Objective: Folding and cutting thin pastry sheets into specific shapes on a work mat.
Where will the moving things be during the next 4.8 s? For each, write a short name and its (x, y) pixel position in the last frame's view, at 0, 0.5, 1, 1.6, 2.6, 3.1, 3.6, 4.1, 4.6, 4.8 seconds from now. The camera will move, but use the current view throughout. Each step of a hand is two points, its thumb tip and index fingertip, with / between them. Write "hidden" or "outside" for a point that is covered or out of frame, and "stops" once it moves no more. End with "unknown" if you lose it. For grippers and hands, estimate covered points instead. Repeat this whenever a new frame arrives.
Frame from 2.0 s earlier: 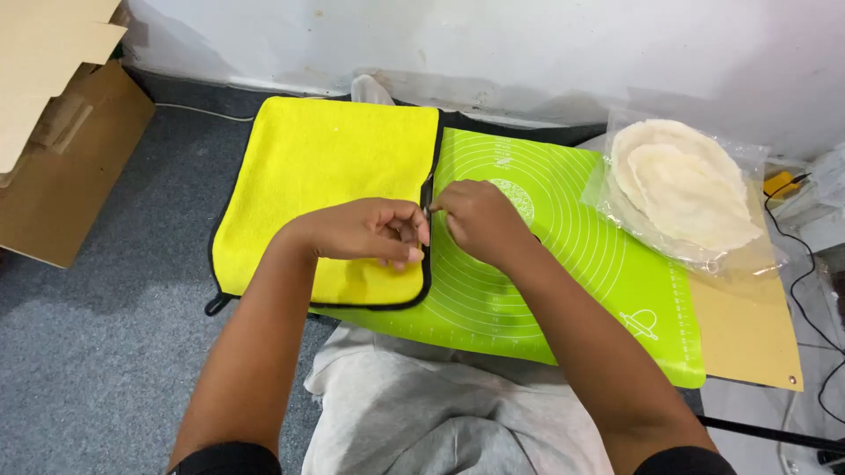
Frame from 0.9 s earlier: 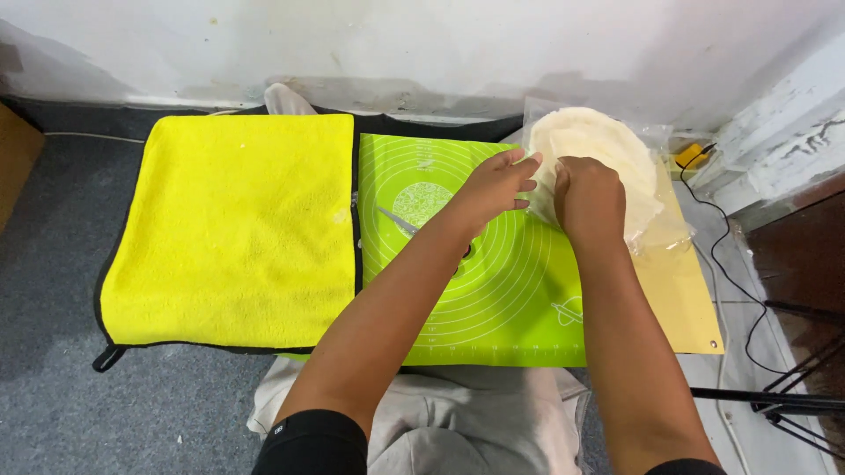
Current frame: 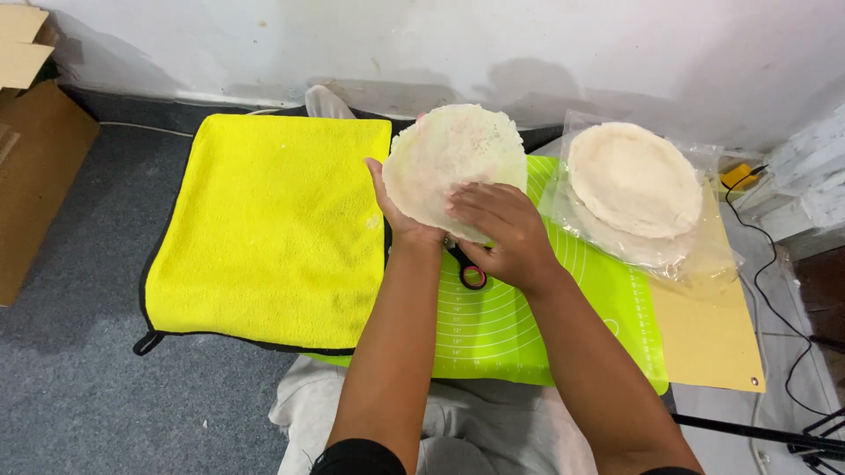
thin round pastry sheet: (454, 169) (465, 159) (470, 166) (464, 183) (492, 169) (497, 190) (510, 213) (486, 162) (471, 188) (462, 188)
left hand: (369, 162)/(425, 137) (368, 163)/(436, 115) (462, 155)/(438, 118) (422, 151)/(433, 120) (445, 158)/(450, 129) (427, 159)/(440, 166) (498, 191)/(495, 161) (452, 150)/(456, 150) (463, 154)/(460, 134) (431, 145)/(440, 130)
right hand: (448, 227)/(447, 209) (495, 194)/(489, 184) (509, 181)/(506, 170) (515, 188)/(510, 164) (537, 171)/(544, 157) (557, 169)/(563, 156) (541, 175)/(544, 162) (527, 188)/(552, 139) (512, 187)/(508, 173) (484, 203)/(504, 168)

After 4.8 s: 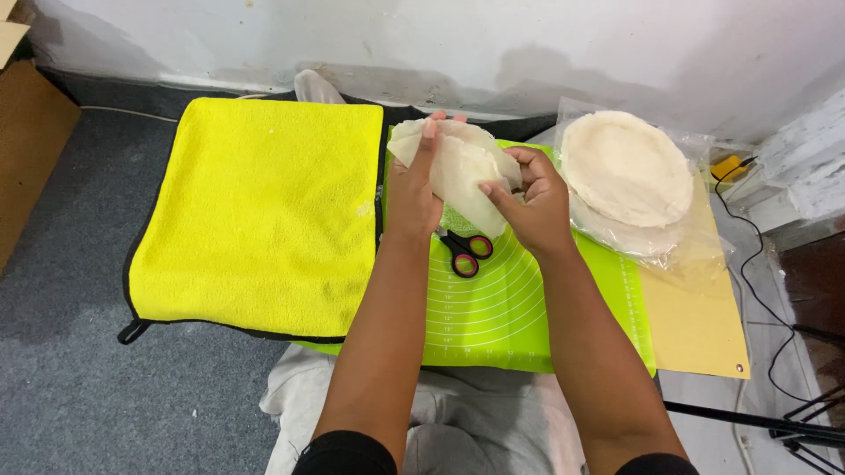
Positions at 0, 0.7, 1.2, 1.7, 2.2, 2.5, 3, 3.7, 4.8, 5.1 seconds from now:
thin round pastry sheet: (462, 169) (473, 169) (453, 162) (456, 166) (454, 168) (470, 176) (483, 160) (478, 159) (439, 141) (463, 147)
left hand: (429, 126)/(439, 111) (457, 129)/(448, 115) (423, 135)/(421, 138) (433, 123)/(438, 120) (421, 127)/(432, 135) (460, 119)/(468, 134) (459, 142)/(469, 144) (458, 135)/(458, 174) (437, 132)/(407, 115) (459, 152)/(448, 105)
right hand: (483, 187)/(503, 152) (537, 159)/(518, 166) (460, 196)/(476, 178) (480, 175)/(486, 183) (485, 175)/(482, 189) (506, 167)/(500, 178) (521, 160)/(516, 169) (500, 167)/(501, 171) (477, 177)/(470, 151) (502, 167)/(493, 150)

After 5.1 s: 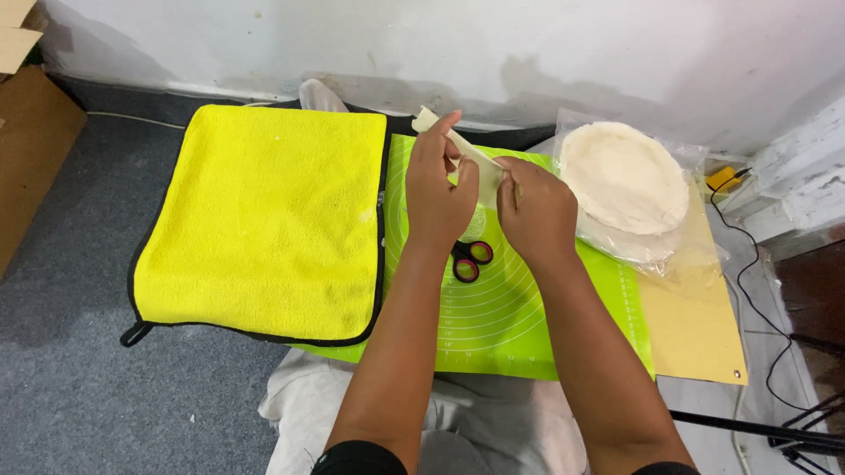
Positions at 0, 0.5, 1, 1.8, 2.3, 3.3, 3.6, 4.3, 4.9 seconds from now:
thin round pastry sheet: (469, 156) (481, 203) (466, 198) (456, 168) (455, 151) (441, 130) (414, 135) (412, 137) (408, 143)
black and red scissors: (461, 251) (461, 251) (461, 251) (461, 251) (461, 251) (461, 251) (461, 251) (470, 217) (487, 185)
left hand: (465, 161)/(455, 115) (479, 175)/(479, 175) (426, 163)/(426, 157) (401, 110)/(406, 92) (408, 122)/(418, 118) (443, 133)/(444, 117) (411, 138)/(410, 124) (413, 144)/(414, 124) (409, 146)/(411, 132)
right hand: (506, 176)/(497, 158) (510, 180)/(496, 181) (515, 185)/(505, 188) (509, 187)/(507, 184) (514, 172)/(508, 168) (498, 169)/(493, 159) (480, 228)/(478, 222) (487, 235)/(484, 212) (488, 207)/(488, 181)

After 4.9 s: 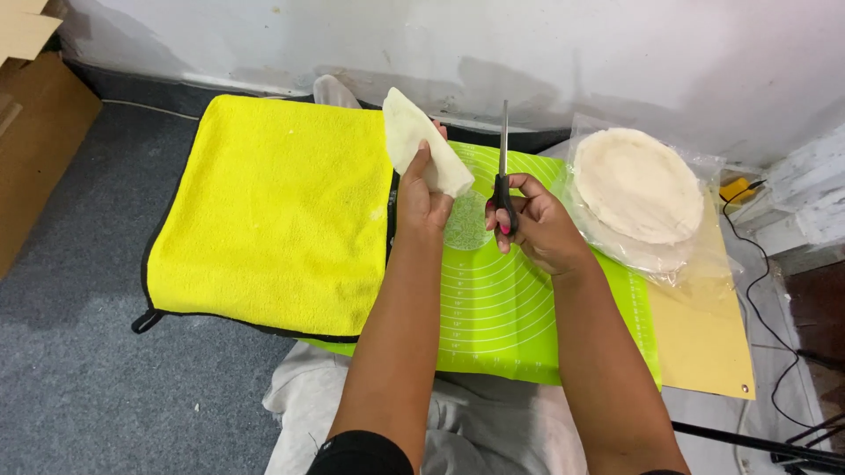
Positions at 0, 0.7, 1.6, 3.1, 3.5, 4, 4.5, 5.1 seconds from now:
thin round pastry sheet: (421, 142) (415, 144) (424, 143) (411, 140) (408, 141) stops
black and red scissors: (502, 187) (517, 220) (507, 205) (482, 216) (480, 217) (479, 216) (477, 217) (485, 213)
left hand: (422, 146)/(425, 131) (415, 148)/(415, 136) (426, 149)/(412, 144) (424, 129)/(402, 132) (423, 130)/(396, 134) (419, 127)/(394, 131) stops
right hand: (500, 210)/(501, 183) (571, 226)/(496, 182) (543, 216)/(494, 159) (514, 237)/(467, 179) (504, 243)/(467, 179) (498, 239)/(472, 175) (495, 239)/(474, 177) (514, 228)/(469, 183)

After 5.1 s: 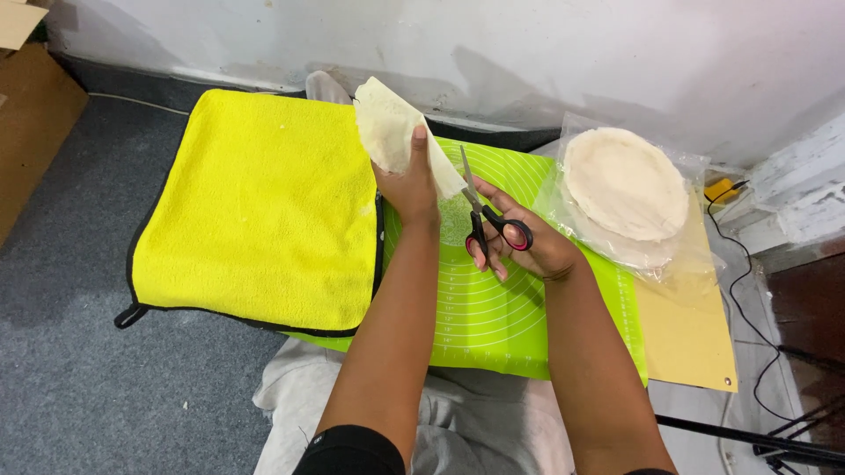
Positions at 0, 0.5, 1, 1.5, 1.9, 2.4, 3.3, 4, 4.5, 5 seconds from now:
thin round pastry sheet: (400, 135) (410, 136) (415, 134) (418, 135) (415, 135) (416, 135) (408, 135) (433, 136) (447, 136) (449, 138)
black and red scissors: (481, 210) (487, 206) (486, 204) (490, 199) (483, 202) (484, 202) (479, 207) (498, 195) stops
left hand: (421, 121)/(384, 127) (434, 123)/(390, 129) (441, 123)/(391, 126) (445, 127)/(392, 126) (442, 126)/(392, 126) (445, 129)/(394, 129) (437, 123)/(389, 128) (456, 146)/(439, 134) (470, 154)/(450, 135) (474, 153)/(453, 137)
right hand: (509, 224)/(465, 180) (525, 220)/(466, 172) (524, 217)/(467, 173) (522, 215)/(476, 166) (506, 224)/(478, 165) (517, 220)/(472, 166) (496, 234)/(476, 172) (529, 215)/(489, 166) (539, 211)/(495, 155) (528, 209)/(501, 154)

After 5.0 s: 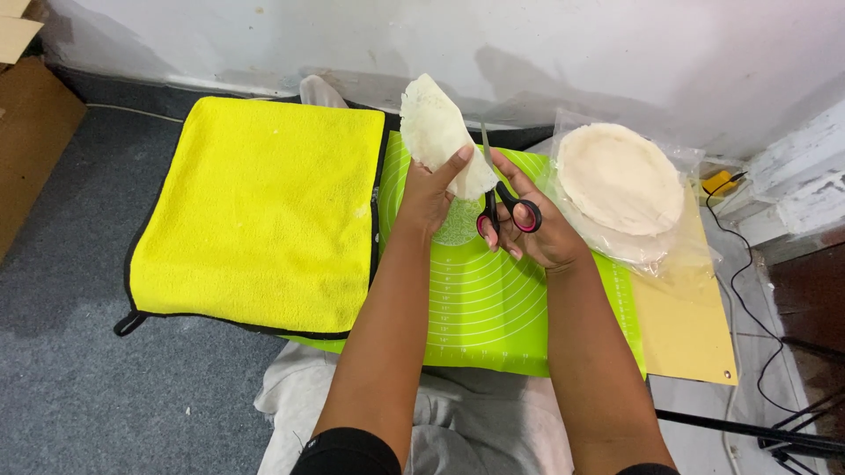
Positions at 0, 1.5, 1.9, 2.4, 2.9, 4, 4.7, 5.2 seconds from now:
thin round pastry sheet: (441, 136) (445, 139) (433, 138) (444, 141) (446, 142) (445, 147) stops
left hand: (466, 150)/(445, 134) (467, 155)/(452, 139) (450, 140)/(443, 128) (461, 150)/(446, 140) (466, 153)/(450, 139) (458, 151)/(441, 139) (473, 155)/(459, 146) (469, 155)/(456, 144)
right hand: (520, 204)/(494, 150) (508, 214)/(495, 150) (503, 220)/(488, 155) (516, 215)/(486, 159) (512, 218)/(493, 154) (508, 215)/(489, 154) (516, 207)/(495, 156) (504, 212)/(496, 155)

